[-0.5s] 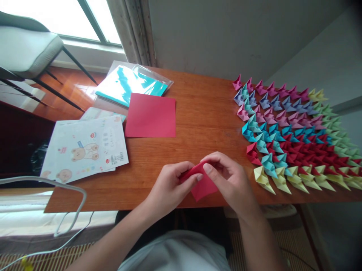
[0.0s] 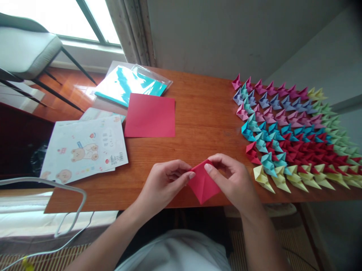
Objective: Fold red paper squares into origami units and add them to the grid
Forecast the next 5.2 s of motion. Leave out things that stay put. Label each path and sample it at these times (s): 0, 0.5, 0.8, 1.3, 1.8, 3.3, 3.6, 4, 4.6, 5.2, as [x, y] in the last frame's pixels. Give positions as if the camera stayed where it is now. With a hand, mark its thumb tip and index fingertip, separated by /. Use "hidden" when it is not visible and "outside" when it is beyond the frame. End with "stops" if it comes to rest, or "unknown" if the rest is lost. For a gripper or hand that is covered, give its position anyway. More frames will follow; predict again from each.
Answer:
right hand: [206, 165]/[205, 167] [205, 165]/[204, 166] [201, 169]/[201, 165] [200, 172]/[200, 168] [200, 176]/[199, 167] [204, 172]/[200, 170] [205, 171]/[204, 175] [207, 168]/[204, 171] [201, 169]/[199, 170] [205, 167]/[203, 173]

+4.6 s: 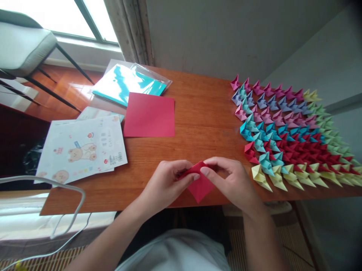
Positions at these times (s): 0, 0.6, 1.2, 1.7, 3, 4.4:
folded red origami paper: [200, 181] [199, 179] [196, 171] stops
left hand: [199, 176]/[196, 182] [197, 172]/[193, 178] [185, 165]/[185, 165] [191, 173]/[195, 166] [196, 181]/[200, 166] [194, 169]/[195, 171]
right hand: [201, 169]/[198, 170] [205, 167]/[203, 173] [207, 165]/[204, 167] [203, 166]/[204, 167] [211, 173]/[201, 167] [207, 171]/[201, 171]

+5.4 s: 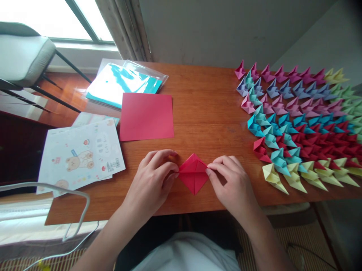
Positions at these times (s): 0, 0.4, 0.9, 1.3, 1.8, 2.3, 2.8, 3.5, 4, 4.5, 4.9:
left hand: [176, 170]/[178, 173] [173, 171]/[176, 176] [193, 174]/[192, 165] [195, 171]/[196, 173] [195, 170]/[194, 173] [192, 168]/[195, 163] [188, 163]/[192, 157] [190, 179]/[196, 165] stops
right hand: [210, 169]/[207, 171] [211, 171]/[207, 172] [211, 171]/[207, 172] [211, 173]/[208, 173] [217, 172]/[213, 172] [203, 165]/[202, 169] [201, 161]/[202, 164] [200, 161]/[199, 161] [200, 169]/[194, 157] [202, 172]/[194, 157] [202, 173]/[194, 156]

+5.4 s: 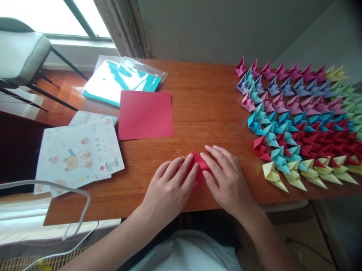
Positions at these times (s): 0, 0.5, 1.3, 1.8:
left hand: [193, 180]/[199, 165] [196, 182]/[200, 165] [206, 206]/[201, 168] [186, 197]/[184, 169]
right hand: [206, 172]/[199, 156] [207, 184]/[199, 168] [209, 184]/[203, 168] [209, 185]/[203, 169]

